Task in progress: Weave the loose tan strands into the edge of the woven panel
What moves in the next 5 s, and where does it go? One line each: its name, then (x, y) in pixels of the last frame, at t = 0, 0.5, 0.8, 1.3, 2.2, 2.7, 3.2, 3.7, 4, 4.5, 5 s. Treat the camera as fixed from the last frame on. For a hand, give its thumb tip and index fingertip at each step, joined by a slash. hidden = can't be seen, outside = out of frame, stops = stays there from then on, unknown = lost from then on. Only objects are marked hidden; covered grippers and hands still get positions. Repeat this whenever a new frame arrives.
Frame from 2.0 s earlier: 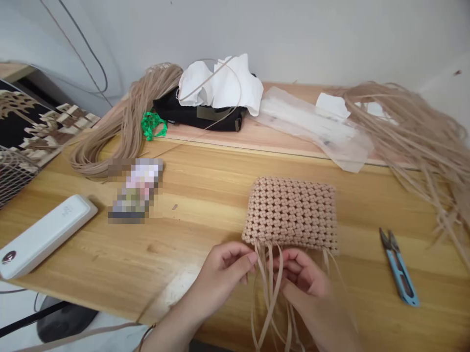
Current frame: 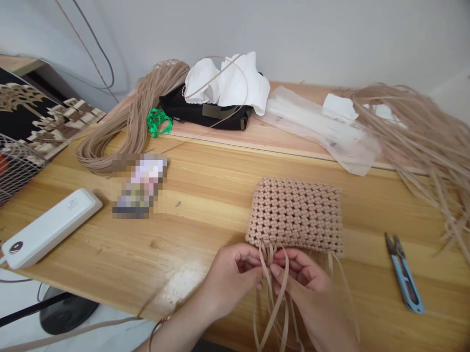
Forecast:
left hand: (273, 271)/(273, 267) (269, 285)/(273, 269) (267, 281)/(271, 267) (270, 284)/(271, 266) (267, 290)/(269, 265) (272, 284)/(272, 262) (272, 274)/(276, 260) (271, 266)/(269, 251) (268, 261)/(268, 248) (270, 257)/(269, 254) (259, 253)/(260, 254)

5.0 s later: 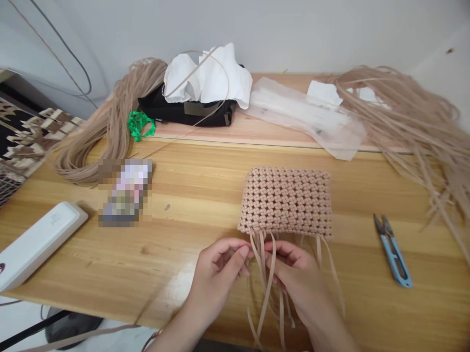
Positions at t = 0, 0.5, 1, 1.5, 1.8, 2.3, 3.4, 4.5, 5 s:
left hand: (249, 248)/(251, 248) (264, 263)/(264, 261) (266, 262)/(273, 260) (266, 259)/(268, 260) (264, 264)/(269, 260) (266, 265)/(265, 252) (274, 256)/(268, 248) (260, 239)/(258, 247) (264, 245)/(264, 248)
right hand: (258, 253)/(260, 251) (257, 258)/(261, 251) (259, 259)/(263, 250) (265, 253)/(264, 251) (261, 256)/(263, 251) (264, 253)/(263, 251) (264, 256)/(264, 249) (274, 252)/(268, 246) (274, 250)/(268, 243)

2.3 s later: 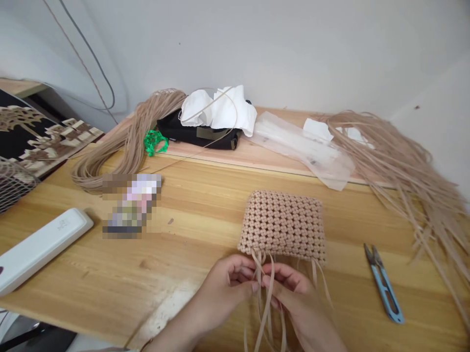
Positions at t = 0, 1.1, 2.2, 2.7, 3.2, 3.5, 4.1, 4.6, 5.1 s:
loose tan strands of the woven panel: (265, 294) (263, 292) (265, 292) (265, 291) (266, 288) (267, 288) (261, 282) (258, 285) (263, 285)
left hand: (262, 287)/(261, 274) (270, 278)/(264, 270) (258, 260)/(255, 268) (261, 266)/(261, 269) (266, 260)/(259, 266) (264, 259)/(257, 268) (266, 261)/(261, 266) (268, 261)/(260, 269) (271, 260)/(265, 263)
right hand: (261, 274)/(260, 273) (261, 277)/(261, 271) (270, 273)/(265, 267) (270, 271)/(265, 265) (271, 270)/(266, 266) (266, 269)/(261, 270) (261, 266)/(263, 280) (268, 260)/(263, 270) (271, 261)/(270, 270)

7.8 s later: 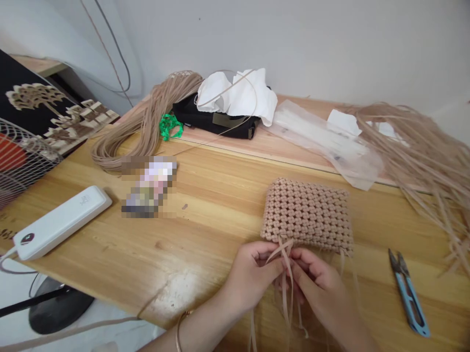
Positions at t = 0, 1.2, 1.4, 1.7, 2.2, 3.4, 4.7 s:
left hand: (300, 262)/(297, 265) (299, 261)/(293, 256) (301, 263)/(291, 257) (301, 262)/(294, 257) (295, 262)/(291, 266) (286, 259)/(279, 256) (299, 267)/(286, 258)
right hand: (284, 259)/(277, 259) (287, 266)/(292, 255) (289, 263)/(294, 257) (290, 258)/(293, 256) (291, 255)/(289, 259) (281, 252)/(275, 257) (285, 254)/(276, 264)

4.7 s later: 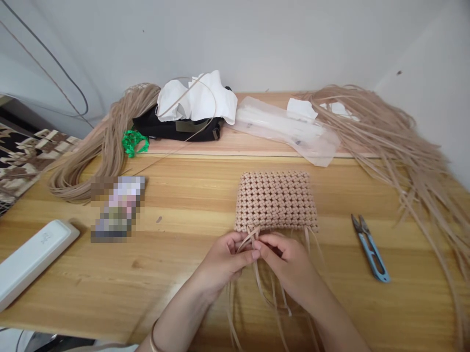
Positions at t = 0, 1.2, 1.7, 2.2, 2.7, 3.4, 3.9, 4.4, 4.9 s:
loose tan strands of the woven panel: (258, 269) (249, 269) (252, 269) (252, 263) (251, 259) (251, 254) (251, 254) (254, 252) (258, 253)
left hand: (266, 251)/(258, 245) (256, 251)/(255, 252) (259, 254)/(260, 251) (264, 272)/(256, 277) (264, 268)/(255, 272) (268, 263)/(253, 269) (271, 263)/(252, 269) (262, 251)/(254, 261) (252, 226)/(245, 243)
right hand: (257, 242)/(251, 253) (254, 235)/(255, 251) (256, 234)/(260, 248) (258, 234)/(260, 247) (254, 230)/(256, 246) (254, 231)/(255, 241) (255, 231)/(254, 245) (254, 230)/(256, 247) (255, 230)/(261, 246)

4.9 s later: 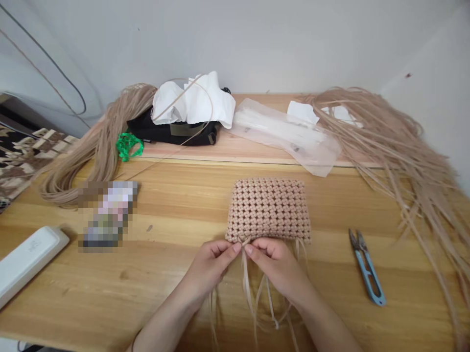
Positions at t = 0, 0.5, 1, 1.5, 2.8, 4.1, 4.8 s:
tan woven panel: (268, 210) (267, 211) (265, 211) (265, 209) (264, 216) (270, 217) (270, 220)
loose tan strands of the woven panel: (246, 272) (249, 277) (249, 279) (248, 281) (249, 284) (247, 287) (247, 289)
left hand: (242, 242)/(235, 259) (236, 255)/(240, 265) (232, 265)/(236, 269) (190, 285)/(198, 293) (243, 248)/(226, 269) (249, 252)/(247, 262) (249, 255)/(246, 271)
right hand: (245, 246)/(251, 263) (244, 245)/(240, 254) (242, 249)/(241, 256) (244, 243)/(247, 250) (248, 254)/(244, 259) (253, 251)/(245, 257) (248, 250)/(244, 260)

